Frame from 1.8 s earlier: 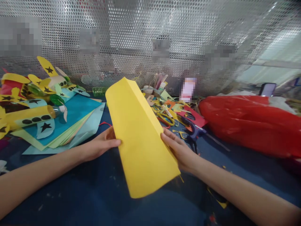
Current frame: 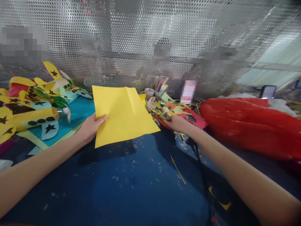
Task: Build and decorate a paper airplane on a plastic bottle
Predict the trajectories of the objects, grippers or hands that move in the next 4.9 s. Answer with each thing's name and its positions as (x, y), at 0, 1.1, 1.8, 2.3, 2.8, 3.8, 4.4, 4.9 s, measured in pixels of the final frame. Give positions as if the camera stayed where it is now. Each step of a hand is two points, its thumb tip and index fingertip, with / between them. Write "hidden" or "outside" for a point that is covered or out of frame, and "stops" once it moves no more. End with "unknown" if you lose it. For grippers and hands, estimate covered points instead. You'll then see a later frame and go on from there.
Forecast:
large yellow paper sheet: (121, 116) (98, 93) (100, 93) (100, 93) (100, 94) (107, 97) (110, 99) (111, 99)
red and yellow scissors: (162, 118) (155, 130) stops
left hand: (112, 116)/(112, 115) (96, 101)/(95, 99) (96, 102)/(96, 100) (96, 102)/(96, 100) (96, 102)/(97, 100) (101, 104)/(101, 102) (103, 106)/(102, 104) (103, 106)/(103, 104)
right hand: (161, 120)/(168, 126) (148, 123)/(154, 143) (146, 124)/(154, 142) (147, 123)/(156, 141) (143, 125)/(158, 140) (149, 123)/(150, 143) (151, 123)/(150, 140) (147, 124)/(152, 140)

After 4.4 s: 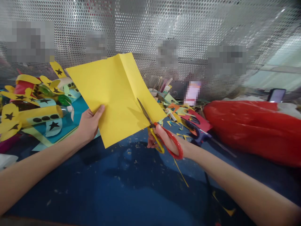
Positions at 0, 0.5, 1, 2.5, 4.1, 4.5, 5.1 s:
large yellow paper sheet: (114, 98) (115, 98) (115, 99) (122, 106) hidden (135, 96) (124, 124)
red and yellow scissors: (158, 131) (157, 131) (157, 131) (160, 130) hidden hidden (179, 120)
left hand: (106, 105)/(106, 103) (107, 105)/(106, 103) (107, 105)/(107, 103) (111, 111)/(111, 108) (113, 90)/(107, 80) (113, 65)/(109, 45) (109, 79)/(116, 70)

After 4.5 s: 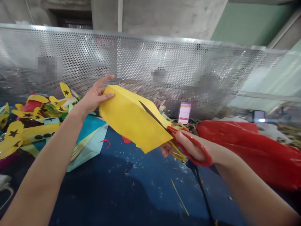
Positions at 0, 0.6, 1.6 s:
large yellow paper sheet: (133, 118) (123, 143) (117, 145)
red and yellow scissors: hidden (169, 141) (162, 144)
left hand: (116, 95)/(114, 80) (112, 106)/(118, 98) (110, 108)/(117, 99)

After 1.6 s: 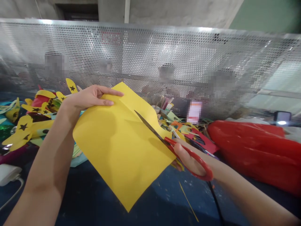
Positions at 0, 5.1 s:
large yellow paper sheet: (122, 143) (122, 150)
red and yellow scissors: (172, 145) (159, 152)
left hand: (116, 104)/(123, 95) (122, 124)/(141, 103)
right hand: (175, 143)/(178, 166) (163, 157)/(163, 164)

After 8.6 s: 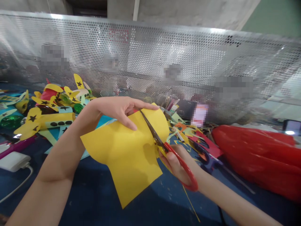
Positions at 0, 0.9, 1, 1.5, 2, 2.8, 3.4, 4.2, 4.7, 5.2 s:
large yellow paper sheet: (128, 153) (123, 157) stops
yellow paper strip: hidden (119, 131) (115, 129) (149, 115) (156, 141) (230, 85) (188, 111) (171, 128) (171, 129) (175, 130)
red and yellow scissors: (166, 149) (178, 135) (178, 137) (203, 147) stops
bottle airplane with red wings: hidden (142, 120) (142, 120) (142, 120) (141, 119) (158, 114) (160, 127) (166, 133) (172, 134) (174, 134)
left hand: (138, 131)/(161, 109) (111, 111)/(117, 107) (115, 109)/(119, 105) (144, 104)/(146, 91) (129, 123)/(128, 115) (149, 90)/(151, 86) (170, 108)/(174, 101) (177, 116)/(182, 89) (185, 101)/(180, 104) (184, 107)/(176, 106)
right hand: (166, 153)/(171, 163) (173, 133)/(180, 140) (174, 134)/(181, 140) (169, 123)/(159, 121) (161, 139)/(157, 137) (197, 96)/(207, 92) (196, 93)/(203, 91) (184, 105)/(177, 105) (185, 106)/(177, 106) (186, 106)/(185, 108)

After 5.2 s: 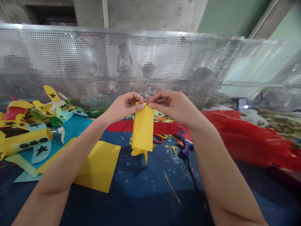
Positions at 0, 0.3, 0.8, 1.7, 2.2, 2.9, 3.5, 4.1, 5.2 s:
left hand: (146, 105)/(142, 105) (146, 104)/(145, 103) (148, 105)/(149, 106) (147, 109)/(142, 106) (145, 108)/(144, 109) (145, 107)/(143, 110) stops
right hand: (146, 104)/(148, 106) (148, 106)/(148, 105) (152, 106)/(150, 105) (151, 106)/(149, 107) (151, 105)/(151, 107) (150, 112)/(149, 109) (152, 106)/(151, 108) (151, 108)/(151, 109) (154, 108)/(152, 110)

